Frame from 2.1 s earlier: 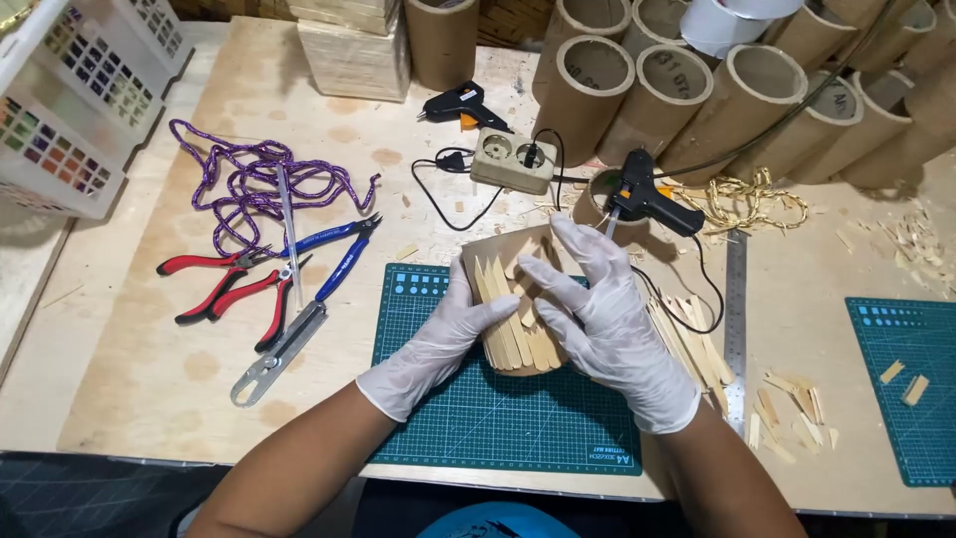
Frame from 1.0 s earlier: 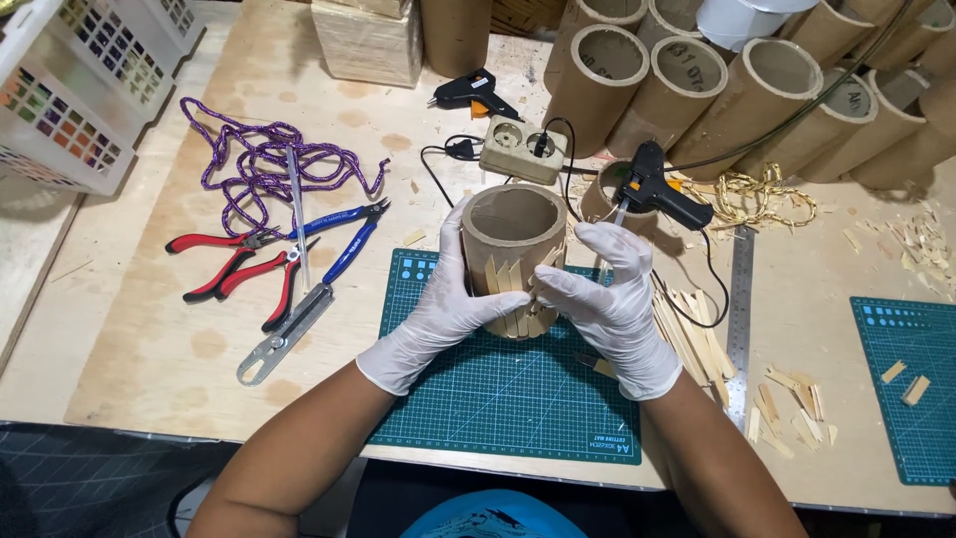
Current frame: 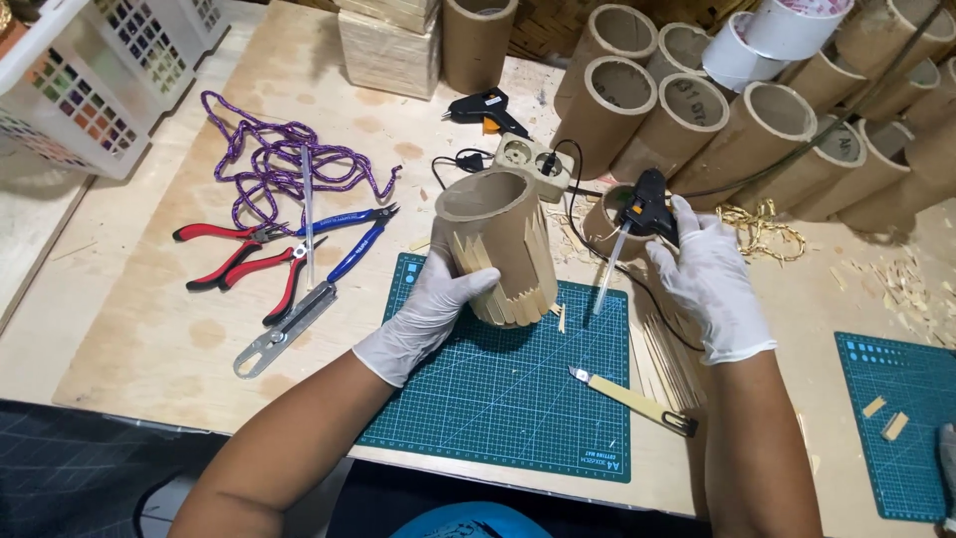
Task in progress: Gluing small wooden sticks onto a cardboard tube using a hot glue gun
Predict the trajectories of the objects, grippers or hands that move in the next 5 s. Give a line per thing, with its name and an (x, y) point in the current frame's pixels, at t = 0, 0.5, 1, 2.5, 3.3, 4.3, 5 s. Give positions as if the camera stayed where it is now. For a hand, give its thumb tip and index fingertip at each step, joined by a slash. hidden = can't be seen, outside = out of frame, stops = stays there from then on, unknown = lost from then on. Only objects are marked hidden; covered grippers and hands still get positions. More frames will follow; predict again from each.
cardboard tube covered with wooden sticks: (496, 248) (504, 258) (510, 262) stops
black hot glue gun with long glue stick: (651, 208) (680, 249) (624, 304) (607, 297) stops
left hand: (508, 267)/(475, 203) (498, 279)/(476, 216) (508, 287)/(481, 227) (506, 286)/(484, 225) (505, 287)/(487, 231) stops
right hand: (653, 253)/(676, 201) (674, 280)/(664, 272) (645, 321)/(631, 301) (606, 330)/(595, 325) (616, 335)/(615, 315) (620, 335)/(614, 312) (633, 332)/(622, 307)

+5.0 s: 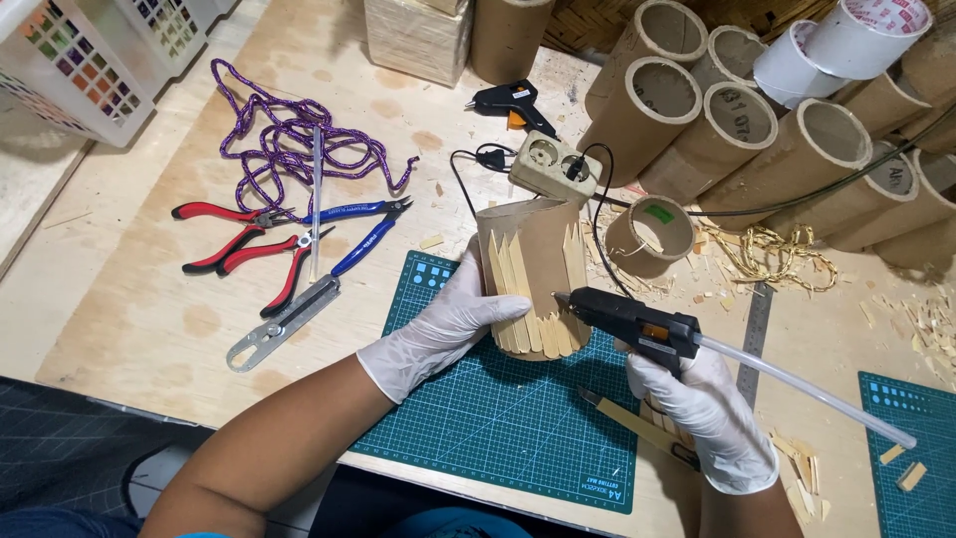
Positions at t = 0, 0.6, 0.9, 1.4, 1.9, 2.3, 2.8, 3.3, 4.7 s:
cardboard tube covered with wooden sticks: (533, 278) (524, 266) (520, 262) (491, 231) (470, 220) (476, 225) (512, 256) (543, 293) (530, 277)
black hot glue gun with long glue stick: (641, 324) (629, 340) (675, 277) (685, 247) stops
short flat wooden stick: hidden hidden hidden (561, 317) (568, 320) (575, 324) (585, 328) (563, 310) (547, 286)
left hand: (524, 302)/(508, 241) (530, 308)/(493, 216) (525, 297)/(491, 217) (494, 257)/(456, 200) (475, 257)/(422, 198) (479, 261)/(431, 197) (502, 292)/(489, 220) (527, 317)/(518, 247) (516, 297)/(506, 239)
right hand: (652, 355)/(643, 327) (628, 362)/(628, 345) (677, 312)/(683, 267) (687, 292)/(703, 260) (583, 330)/(568, 316) (567, 304)/(565, 308) (603, 352)/(575, 342) (584, 311)/(579, 289) (571, 335)/(552, 302)

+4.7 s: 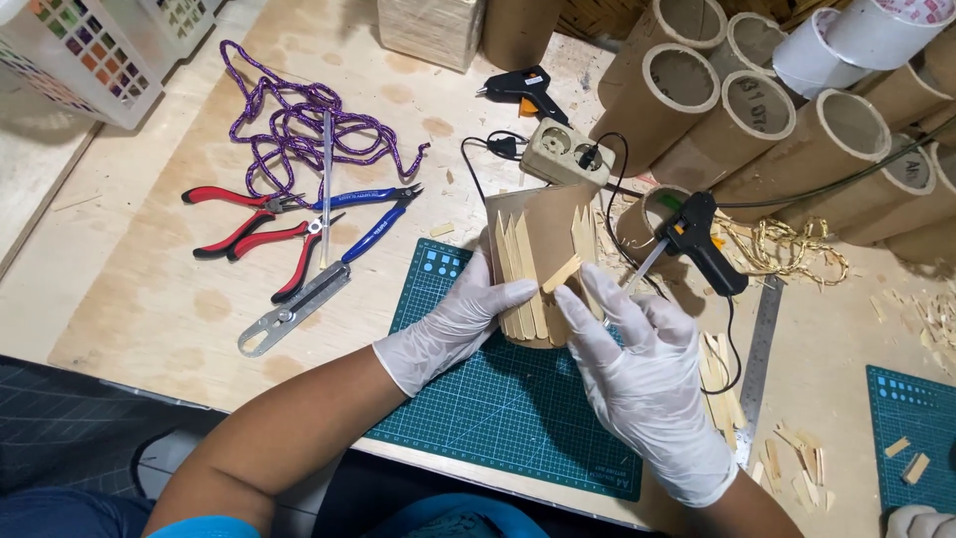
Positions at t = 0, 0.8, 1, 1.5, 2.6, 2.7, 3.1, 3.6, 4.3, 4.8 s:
cardboard tube covered with wooden sticks: (544, 265) (543, 264) (544, 265) (547, 266) (553, 271) (554, 272) (553, 272) (552, 272) (529, 244) (530, 244)
black hot glue gun with long glue stick: (699, 238) (699, 238) (699, 238) (699, 238) (699, 238) (699, 238) (699, 238) (699, 238) (697, 232) (785, 246)
short flat wooden stick: (562, 273) (562, 282) (563, 283) (569, 297) (583, 309) (584, 309) (581, 307) (582, 307) (543, 266) (552, 270)
left hand: (530, 284)/(519, 227) (536, 293)/(514, 231) (537, 294)/(516, 230) (548, 315)/(512, 215) (550, 327)/(518, 217) (550, 326)/(517, 217) (553, 325)/(518, 219) (551, 326)/(518, 222) (521, 275)/(507, 208) (528, 278)/(505, 196)
right hand: (585, 323)/(568, 289) (576, 332)/(563, 300) (580, 332)/(563, 302) (613, 325)/(680, 242) (566, 312)/(621, 218) (567, 312)/(621, 219) (564, 316)/(619, 217) (566, 315)/(619, 217) (683, 265)/(722, 226) (765, 287)/(742, 244)

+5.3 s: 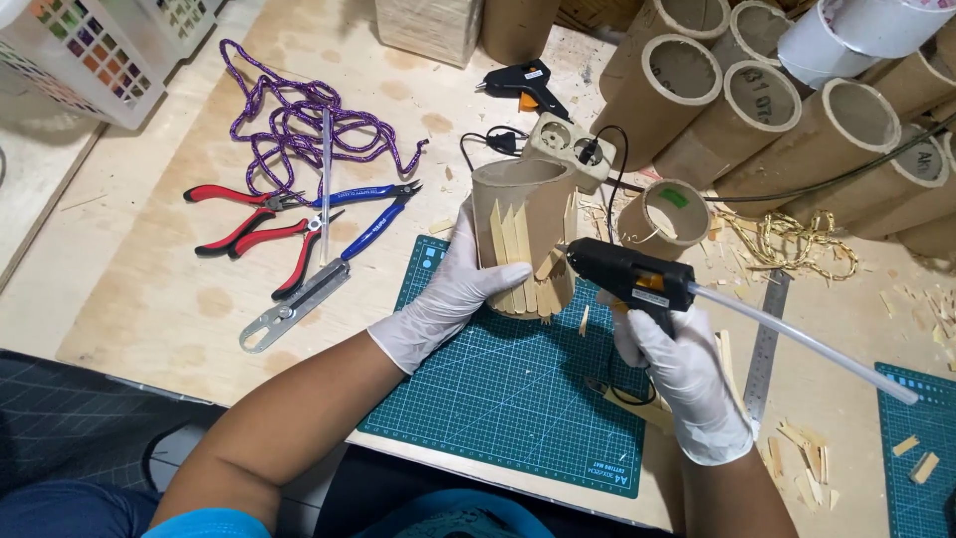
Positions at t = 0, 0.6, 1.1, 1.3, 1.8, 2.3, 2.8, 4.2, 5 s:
cardboard tube covered with wooden sticks: (524, 238) (527, 239) (528, 240) (534, 247) (539, 252) (537, 253) (530, 251) stops
black hot glue gun with long glue stick: (636, 278) (628, 279) (667, 273) (666, 263) (677, 283) (639, 298) (634, 293) (628, 283) (629, 282)
short flat wooden stick: (548, 263) (551, 266) (552, 262) (562, 270) (569, 282) (570, 281) (567, 278) (555, 269) (555, 270)
left hand: (536, 274)/(496, 184) (538, 274)/(498, 188) (539, 272)/(498, 189) (545, 288)/(499, 195) (555, 300)/(506, 201) (556, 297)/(505, 203) (557, 296)/(499, 205) (544, 275)/(495, 196) (542, 275)/(495, 194)
right hand: (624, 305)/(612, 337) (609, 307)/(591, 330) (628, 301)/(616, 287) (591, 287)/(623, 253) (572, 291)/(611, 264) (561, 284)/(591, 275) (564, 282)/(597, 276) (592, 292)/(594, 334) (596, 297)/(589, 309)

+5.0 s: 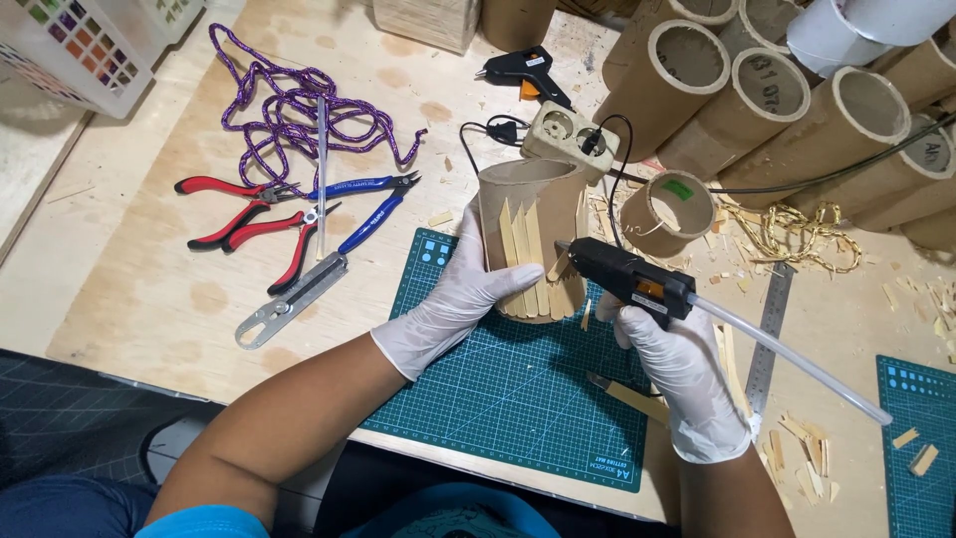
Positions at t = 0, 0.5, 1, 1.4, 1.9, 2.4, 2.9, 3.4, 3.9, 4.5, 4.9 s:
cardboard tube covered with wooden sticks: (533, 239) (533, 240) (534, 241) (533, 239) (514, 224) (496, 202) (475, 190) (482, 194) (507, 217) (553, 270) (555, 274)
black hot glue gun with long glue stick: (636, 279) (638, 281) (640, 280) (644, 281) (671, 261) (712, 209) (722, 215) stops
short flat wooden stick: (559, 266) (558, 266) (559, 268) (561, 268) (553, 249) (531, 222) (510, 207) (517, 211) (539, 233) (575, 294) (575, 298)
short flat wooden stick: hidden hidden hidden hidden (550, 310) (550, 310) (545, 313) (541, 315) (572, 327) (581, 281) (580, 284)
left hand: (546, 271)/(496, 187) (546, 273)/(499, 187) (548, 274)/(500, 189) (547, 275)/(497, 186) (542, 267)/(470, 170) (506, 237)/(456, 174) (504, 222)/(417, 159) (504, 228)/(430, 170) (529, 246)/(460, 173) (561, 306)/(526, 209) (563, 306)/(531, 213)
right hand: (602, 294)/(594, 306) (601, 298)/(590, 310) (601, 297)/(589, 309) (606, 296)/(604, 309) (645, 285)/(674, 255) (708, 235)/(740, 190) (558, 295)/(551, 302) (545, 300)/(542, 299) (570, 316)/(562, 288) (584, 272)/(597, 247) (584, 275)/(594, 254)

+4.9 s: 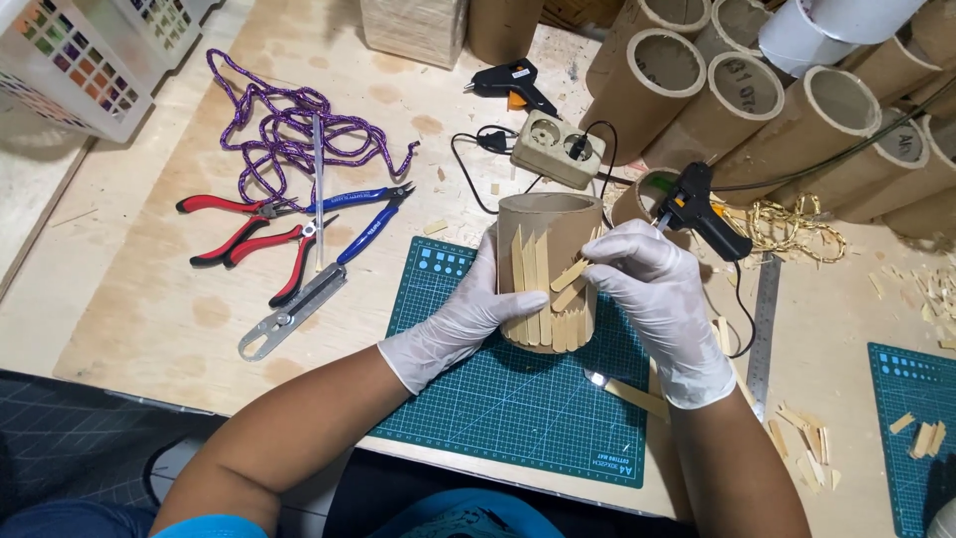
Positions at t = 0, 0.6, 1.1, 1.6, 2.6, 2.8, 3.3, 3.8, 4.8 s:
cardboard tube covered with wooden sticks: (548, 272) (548, 271) (540, 260) stops
left hand: (557, 302)/(523, 215) (556, 301)/(523, 215) (553, 294)/(512, 208) stops
right hand: (575, 271)/(584, 250) (578, 265)/(583, 241) (572, 257)/(608, 207) (558, 263)/(597, 216) (572, 255)/(600, 214) (572, 254)/(602, 212) (562, 260)/(600, 214) (574, 257)/(604, 214) (559, 266)/(600, 232)

